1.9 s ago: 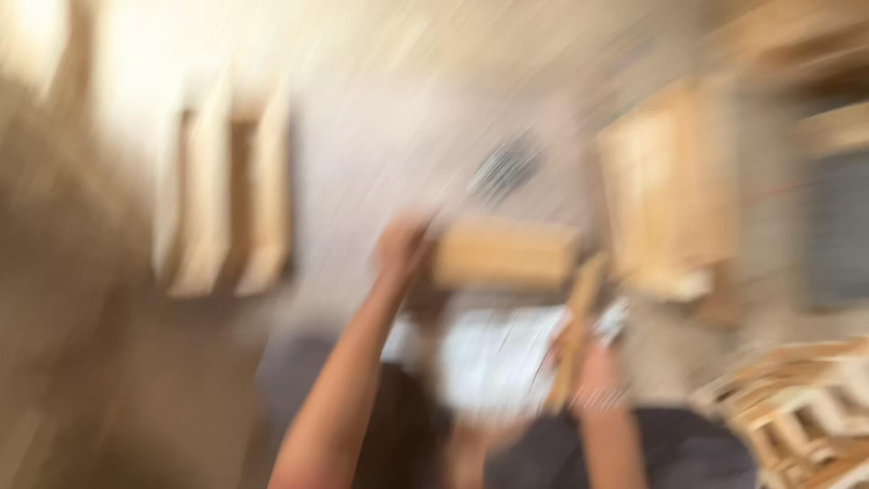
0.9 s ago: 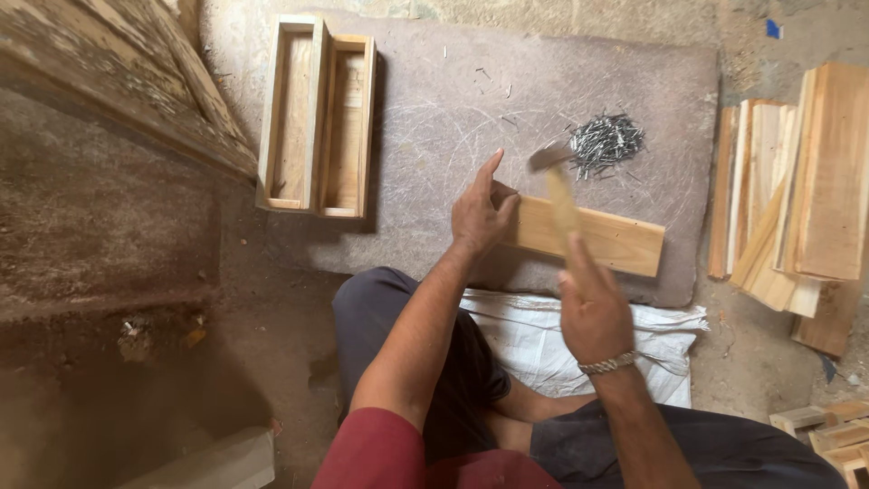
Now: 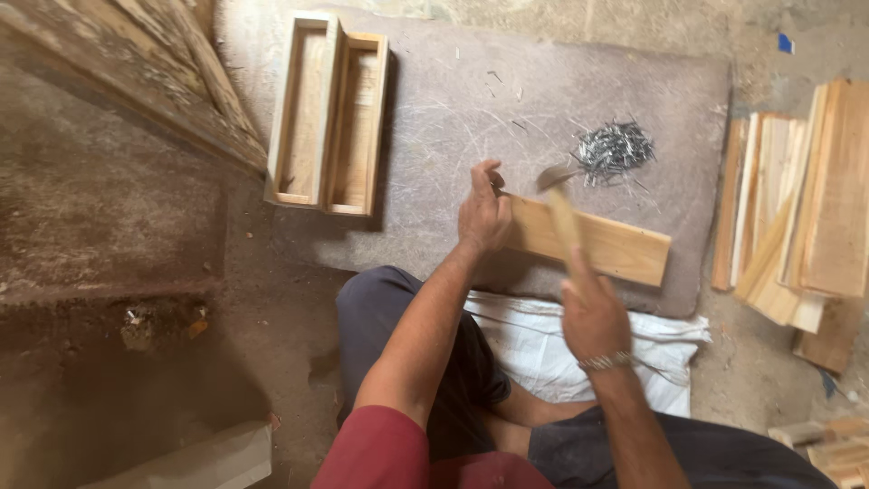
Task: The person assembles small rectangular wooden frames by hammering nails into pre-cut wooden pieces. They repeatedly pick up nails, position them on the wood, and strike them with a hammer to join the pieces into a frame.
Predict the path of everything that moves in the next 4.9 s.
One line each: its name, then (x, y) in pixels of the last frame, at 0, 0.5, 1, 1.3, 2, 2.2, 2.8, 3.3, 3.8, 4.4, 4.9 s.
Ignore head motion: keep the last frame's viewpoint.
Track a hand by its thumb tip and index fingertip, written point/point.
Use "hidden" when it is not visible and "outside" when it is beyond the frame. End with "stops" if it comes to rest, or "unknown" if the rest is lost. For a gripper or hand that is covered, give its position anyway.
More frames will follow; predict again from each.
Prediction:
wooden-handled hammer: (568, 231) (584, 234) (649, 353) (643, 348) (638, 324) (644, 324) (639, 329) (632, 336) (629, 332) (648, 317) (678, 287)
narrow wooden box with base: (581, 239) (579, 241) (571, 232) (556, 232) (509, 225) stops
small steel nail: hidden hidden hidden hidden hidden hidden (588, 200) (592, 250) (605, 236) (608, 238) hidden
left hand: (500, 196)/(494, 157) (497, 189)/(489, 166) (524, 197)/(517, 159) (517, 250)/(546, 197) (596, 174)/(576, 164) (597, 166)/(583, 161) (586, 191)/(586, 191) (592, 251)/(595, 244) (598, 237)/(606, 232) (601, 243)/(607, 232) (595, 244)/(602, 188)
right hand: (568, 276)/(580, 238) (570, 290)/(590, 252) (627, 364)/(663, 343) (625, 355)/(650, 331) (625, 342)/(640, 318) (632, 337)/(646, 315) (629, 339)/(642, 317) (617, 349)/(635, 325) (618, 345)/(632, 321) (621, 352)/(660, 323) (646, 343)/(687, 311)

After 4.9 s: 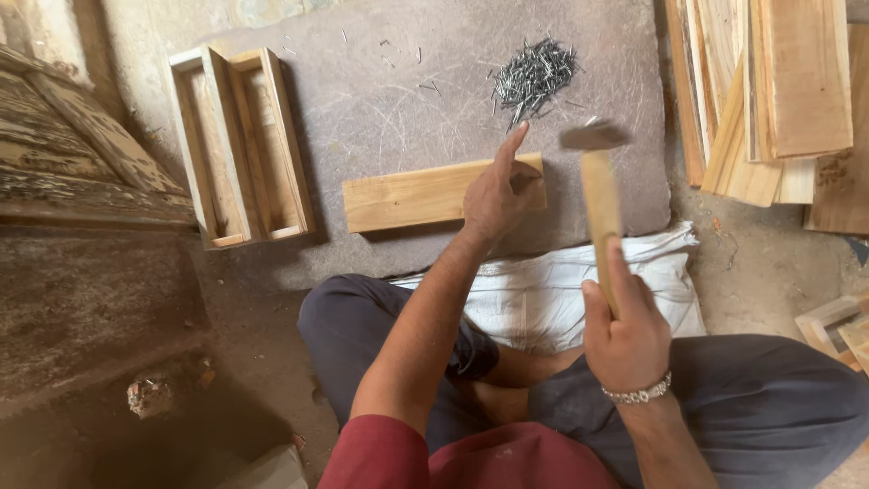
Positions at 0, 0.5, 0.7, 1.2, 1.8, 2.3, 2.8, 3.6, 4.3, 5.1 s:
wooden-handled hammer: (604, 217) (662, 210) (767, 305) (645, 237) (591, 260) (595, 261) (581, 260) (592, 265) (587, 250) (574, 250)
narrow wooden box with base: (444, 194) (444, 194) (444, 194) (444, 194) (444, 194) (441, 181) (410, 167) (452, 170) stops
small steel nail: hidden hidden hidden hidden hidden hidden hidden hidden (492, 107) (529, 142)
left hand: (536, 185)/(519, 125) (531, 178)/(508, 122) (519, 181)/(509, 125) (516, 182)/(508, 132) (505, 170)/(494, 130) (465, 215)/(468, 137) (406, 193)/(385, 154) (489, 137)/(471, 121) (488, 108)/(484, 112) (527, 146)/(532, 130)
right hand: (586, 286)/(616, 242) (619, 295)/(657, 264) (595, 284)/(607, 275) (604, 301)/(644, 273) (571, 309)/(608, 272) (582, 286)/(616, 253) (568, 288)/(587, 257) (573, 289)/(603, 256) (564, 274)/(609, 240) (567, 272)/(587, 237)

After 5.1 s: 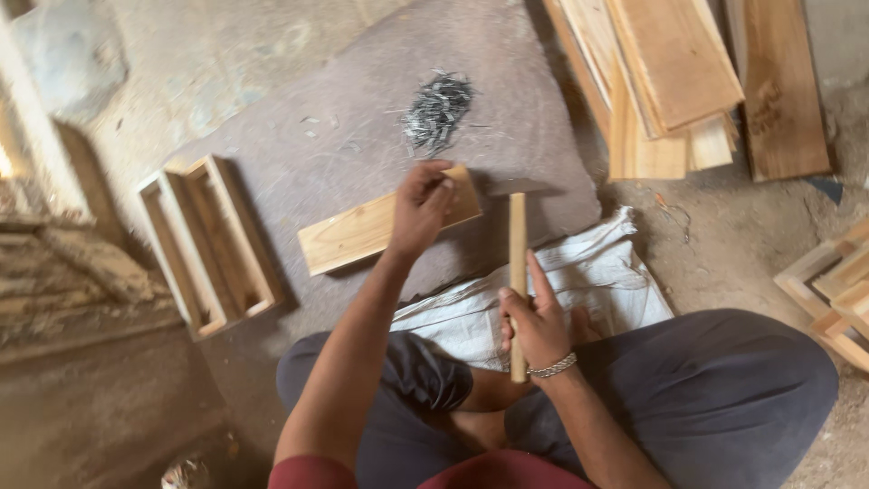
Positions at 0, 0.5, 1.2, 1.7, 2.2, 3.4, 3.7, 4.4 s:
wooden-handled hammer: (517, 268) (522, 262) (525, 248) (532, 259) (532, 232) (530, 226) (514, 177) (557, 265)
small steel nail: (451, 177) (471, 178) (466, 182) (472, 180) (478, 180) hidden hidden hidden
left hand: (449, 181)/(451, 166) (467, 180)/(465, 176) (463, 181)/(464, 176) (467, 182)/(468, 178) (473, 186)/(473, 170) (449, 186)/(422, 136) (447, 181)/(422, 135) (468, 190)/(441, 139)
right hand: (504, 293)/(527, 252) (509, 288)/(531, 251) (471, 211)/(474, 189) (513, 279)/(547, 253) (520, 288)/(545, 246) (504, 274)/(508, 264) (520, 261)/(530, 224) (533, 295)/(568, 247)

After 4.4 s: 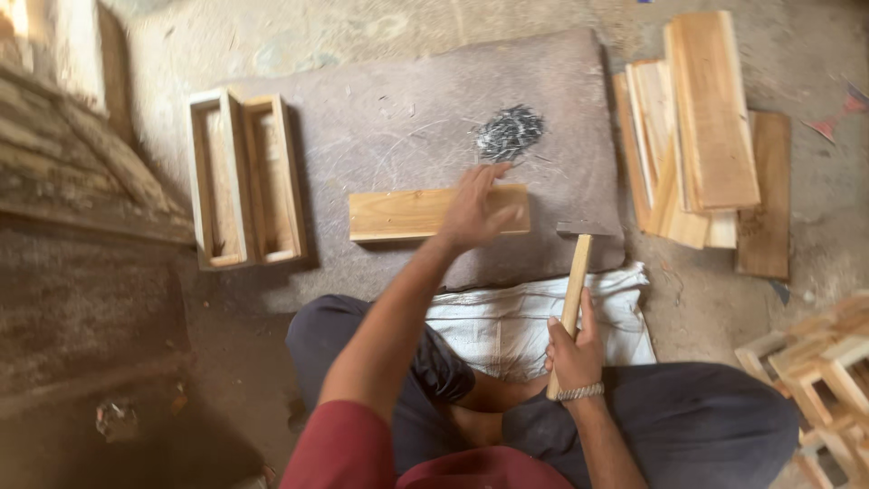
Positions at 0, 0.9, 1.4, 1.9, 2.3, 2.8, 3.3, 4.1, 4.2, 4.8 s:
wooden-handled hammer: (573, 296) (575, 290) (571, 289) (566, 288) (567, 287) (567, 287) (561, 285) (560, 289) (567, 287) (566, 316)
narrow wooden box with base: (439, 213) (435, 201) (441, 246) (434, 250) (393, 203) (345, 178) (310, 159) (278, 188) stops
left hand: (508, 215)/(500, 164) (466, 226)/(408, 170) (347, 246)/(404, 220) (352, 218)/(410, 193) (363, 170)/(386, 173) (378, 189)/(341, 183) (347, 193)/(324, 174) (444, 194)/(428, 163) (505, 219)/(497, 187) (504, 303)/(504, 289)
right hand: (551, 317)/(584, 283) (556, 311)/(583, 279) (551, 308)/(572, 274) (550, 308)/(575, 273) (549, 305)/(573, 271) (547, 304)/(573, 271) (544, 305)/(567, 273) (523, 320)/(573, 283) (535, 330)/(586, 290) outside

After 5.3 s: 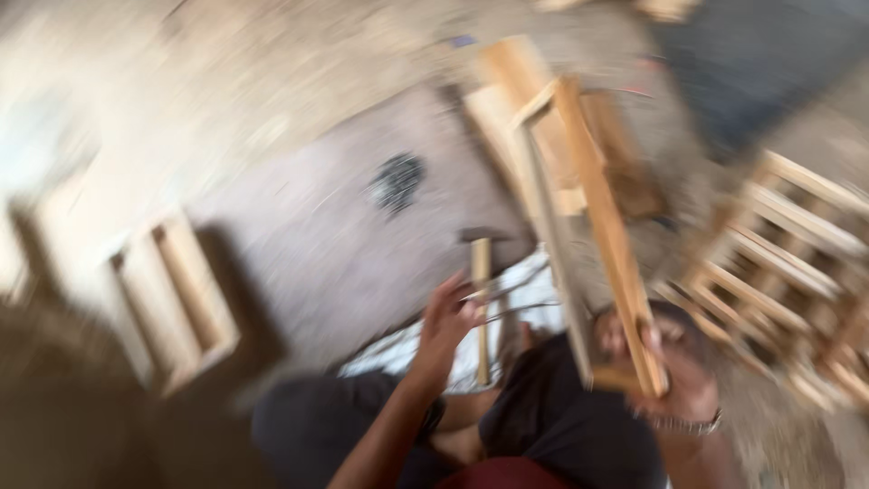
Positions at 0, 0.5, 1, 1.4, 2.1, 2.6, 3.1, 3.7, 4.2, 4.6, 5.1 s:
open rectangular wooden frame: (591, 238) (401, 343) (351, 295) (346, 286) (351, 276) (359, 273) (358, 280) (317, 279) (317, 279) hidden hidden
thin wooden plank: (530, 102) (530, 102) (530, 102) (530, 102) (530, 102) (530, 102) (548, 124) (415, 329) (373, 265) stops
left hand: (466, 315)/(460, 283) (393, 319)/(414, 305) (296, 306)/(275, 303) (299, 306)/(290, 300) (304, 306)/(294, 306) (313, 304)/(303, 307) (308, 306)/(293, 306) (313, 308)/(314, 298) (289, 294)/(282, 295) (306, 297)/(291, 285) (309, 315)/(288, 267)
right hand: (645, 334)/(616, 335) (490, 374)/(476, 389) (428, 292)/(424, 280) (425, 285)/(422, 276) (445, 252)/(449, 230) (512, 184)/(526, 148) (583, 162)/(588, 153) (496, 295)/(468, 322) (435, 229)/(452, 203) (434, 272)/(426, 215) (440, 263)/(400, 221)

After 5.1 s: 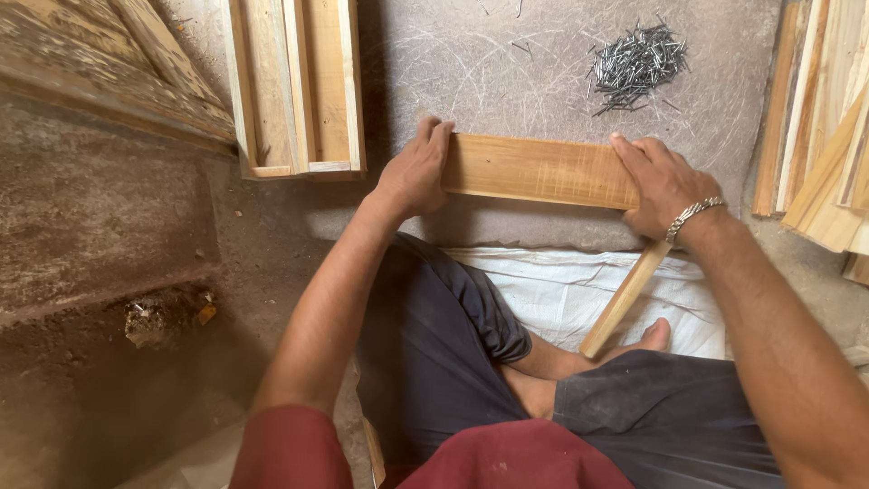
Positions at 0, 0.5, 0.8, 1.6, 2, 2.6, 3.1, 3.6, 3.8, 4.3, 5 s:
thin wooden plank: (540, 171) (538, 161) (534, 163) (535, 157) (530, 159) (505, 151) (540, 153) (537, 156) (535, 156) (537, 154) (549, 165)
left hand: (441, 192)/(447, 121) (444, 195)/(440, 106) (432, 195)/(442, 115) (447, 170)/(435, 166) (444, 169)/(437, 170) (418, 164)/(413, 156) (419, 167)/(413, 161) (421, 172)/(417, 159) (420, 171)/(415, 158) (421, 171)/(414, 155) (581, 113)/(574, 114)
right hand: (631, 221)/(616, 139) (629, 214)/(622, 127) (631, 211)/(622, 130) (626, 210)/(680, 143) (620, 215)/(667, 153) (611, 215)/(661, 178) (623, 210)/(655, 181) (610, 201)/(641, 178) (611, 200)/(638, 178) (607, 202)/(635, 180) (604, 292)/(649, 277)

